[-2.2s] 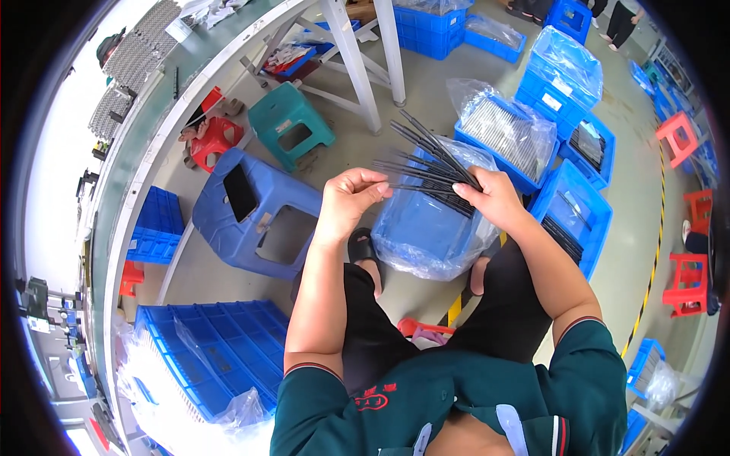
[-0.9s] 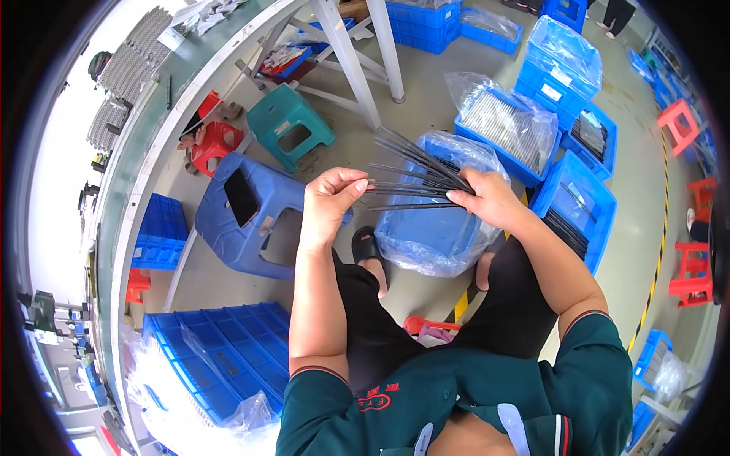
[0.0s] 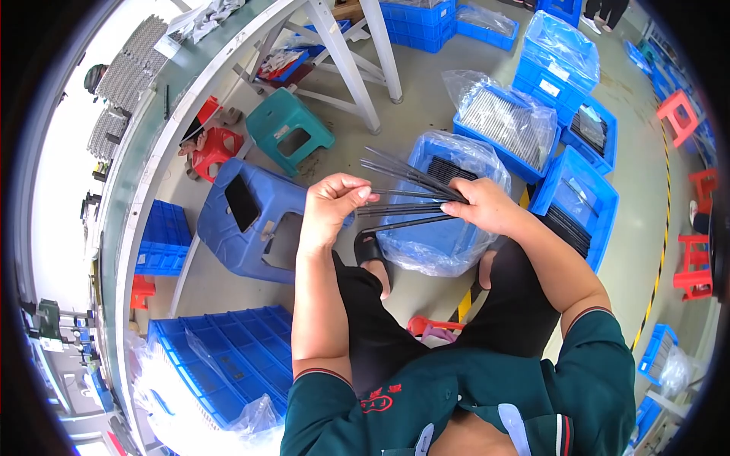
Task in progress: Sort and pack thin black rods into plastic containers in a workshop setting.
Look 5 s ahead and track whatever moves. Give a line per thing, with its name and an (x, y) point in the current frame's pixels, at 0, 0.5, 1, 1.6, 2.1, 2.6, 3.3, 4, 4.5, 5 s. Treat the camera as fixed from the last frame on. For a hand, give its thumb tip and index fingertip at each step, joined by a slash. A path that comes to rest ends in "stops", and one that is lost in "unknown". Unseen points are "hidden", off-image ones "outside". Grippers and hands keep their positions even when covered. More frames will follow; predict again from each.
bundle of thin black rods: (417, 197) (421, 208) (417, 216) (417, 222) (416, 218) (416, 217) (414, 230) (513, 168) (562, 240) (549, 248)
left hand: (366, 189)/(366, 184) (348, 183)/(349, 178) (358, 194)/(357, 187) (349, 199)/(357, 197) (366, 200)/(367, 193) (361, 198)/(363, 188) (357, 190)/(360, 182) (355, 169)/(360, 165) (372, 175)/(376, 172) (382, 177)/(385, 174)
right hand: (446, 208)/(455, 203) (445, 204)/(454, 217) (444, 217)/(456, 234) (450, 224)/(454, 233) (446, 217)/(458, 230) (444, 221)/(458, 231) (444, 234)/(460, 243) (541, 196)/(551, 183) (575, 258)/(582, 254) (563, 272)/(567, 261)

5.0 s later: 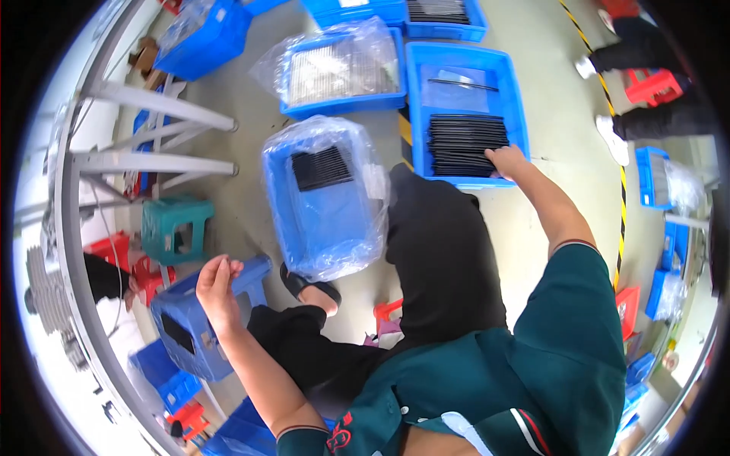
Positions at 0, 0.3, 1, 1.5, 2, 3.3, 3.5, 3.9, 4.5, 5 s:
bundle of thin black rods: hidden hidden (331, 172) (333, 181) (328, 187) (268, 194) (219, 208) (223, 216) (231, 230) (239, 248)
left hand: (224, 262)/(226, 254) (224, 268)/(225, 261) (211, 317)/(207, 310) (205, 319)/(207, 313) (210, 326)/(205, 317) (183, 300)/(186, 292) (187, 296)/(191, 288) (190, 298)/(192, 291) (189, 309)/(191, 300) (211, 305)/(211, 298)
right hand: (497, 172)/(495, 158) (494, 151)/(492, 146) (357, 173)/(355, 168) (354, 172)/(357, 172) (343, 173)/(348, 173) (286, 199)/(310, 191) (249, 212)/(272, 206) (257, 229)/(272, 224) (259, 239)/(276, 228) (270, 248)/(281, 231)

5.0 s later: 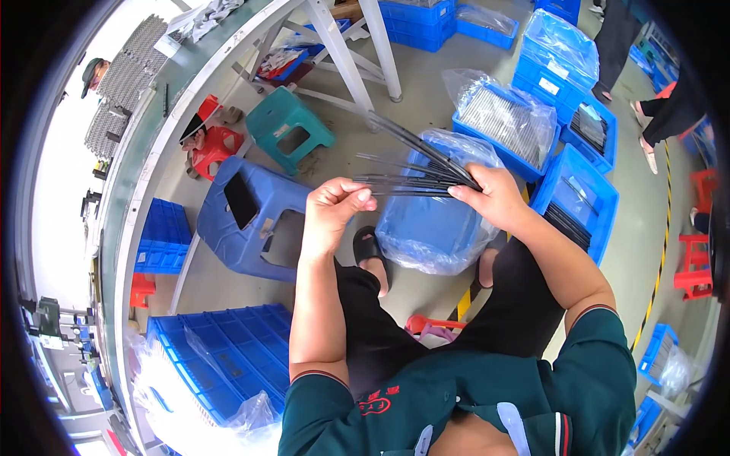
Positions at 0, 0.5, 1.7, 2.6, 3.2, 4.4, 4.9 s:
bundle of thin black rods: (424, 172) (421, 175) (418, 181) (412, 201) (415, 212) (409, 221) (409, 232)
left hand: (363, 190)/(364, 186) (350, 182)/(351, 177) (344, 184)/(345, 178) (364, 192)/(364, 191) (342, 181)/(347, 179) (352, 196)/(354, 188) (352, 196)/(354, 191)
right hand: (454, 191)/(469, 187) (450, 192)/(462, 191) (448, 198)/(463, 197) (443, 209)/(460, 210) (447, 210)/(445, 222) (441, 219)/(446, 233) (442, 231)/(449, 245)

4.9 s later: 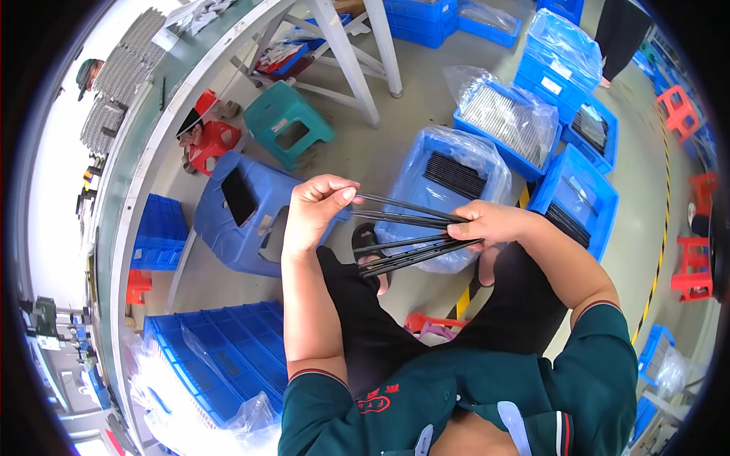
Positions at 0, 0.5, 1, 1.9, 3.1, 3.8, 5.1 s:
bundle of thin black rods: (413, 230) (481, 163) (573, 233) hidden hidden hidden hidden
bundle of thin black rods: hidden hidden hidden hidden (444, 189) (447, 188) (434, 166)
left hand: (354, 194)/(356, 189) (340, 169)/(342, 165) (368, 168)/(371, 166) (379, 173)/(381, 173) (345, 192)/(342, 189) (342, 192)/(344, 188) (358, 176)/(363, 176)
right hand: (446, 230)/(453, 244) (511, 206)/(516, 179) (585, 250)/(591, 249) (569, 254)/(572, 246) (465, 205)/(466, 199) (460, 195)/(468, 196) (462, 185)/(474, 180)

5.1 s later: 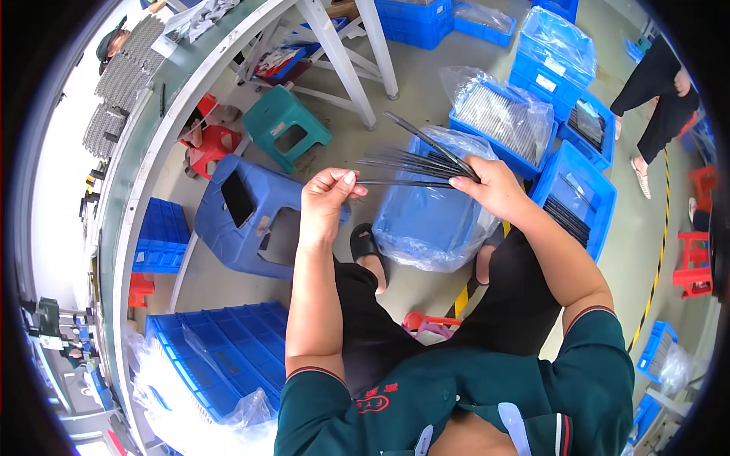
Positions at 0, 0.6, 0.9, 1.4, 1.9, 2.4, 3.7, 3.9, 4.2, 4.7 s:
bundle of thin black rods: (424, 164) (417, 168) (411, 176) (410, 182) (412, 178) (406, 179) (408, 179) (411, 176) (411, 179) (403, 194)
left hand: (350, 175)/(354, 176) (338, 174)/(341, 173) (350, 182)/(352, 180) (339, 177)/(341, 173) (353, 182)/(355, 177) (345, 180)/(348, 175) (350, 189)/(353, 179) (357, 188)/(358, 177) (355, 190)/(355, 182) (361, 189)/(362, 184)
right hand: (453, 182)/(465, 177) (445, 184)/(458, 180) (442, 190)/(454, 187) (438, 190)/(454, 191) (436, 185)/(455, 189) (433, 187)/(451, 189) (435, 189)/(451, 190) (436, 184)/(449, 187) (435, 187)/(451, 192) (432, 200)/(452, 198)

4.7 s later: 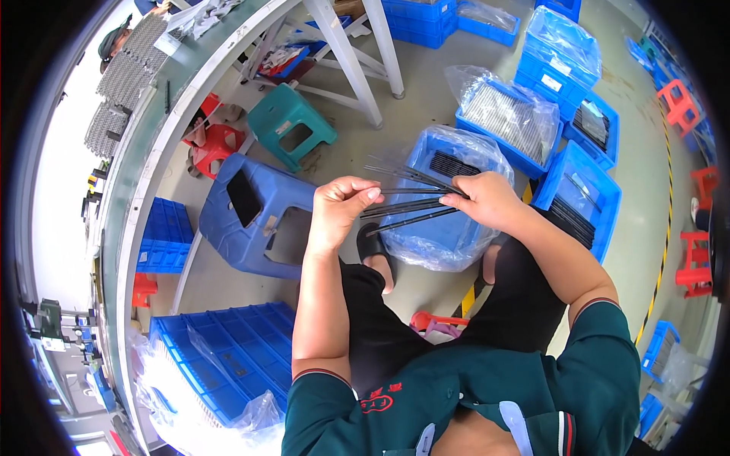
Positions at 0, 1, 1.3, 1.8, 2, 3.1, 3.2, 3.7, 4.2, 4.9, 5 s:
bundle of thin black rods: (415, 195) (413, 215) (416, 221) (447, 196) (516, 163) (560, 238) hidden hidden hidden hidden hidden
left hand: (374, 190)/(374, 185) (355, 188)/(356, 182) (366, 187)/(367, 181) (348, 169)/(351, 167) (363, 165)/(366, 162) (385, 173)/(385, 172) (386, 175)/(387, 172) (375, 196)/(378, 190) (357, 198)/(353, 193) (361, 206)/(357, 200) (357, 206)/(357, 199)
right hand: (444, 201)/(464, 199) (443, 219)/(454, 211) (445, 224)/(458, 217) (473, 218)/(491, 202) (541, 193)/(553, 180) (574, 253)/(580, 245) (578, 252)/(580, 245) (472, 180)/(470, 177) (471, 196)/(471, 190) (469, 191)/(470, 193) (466, 195)/(467, 196)

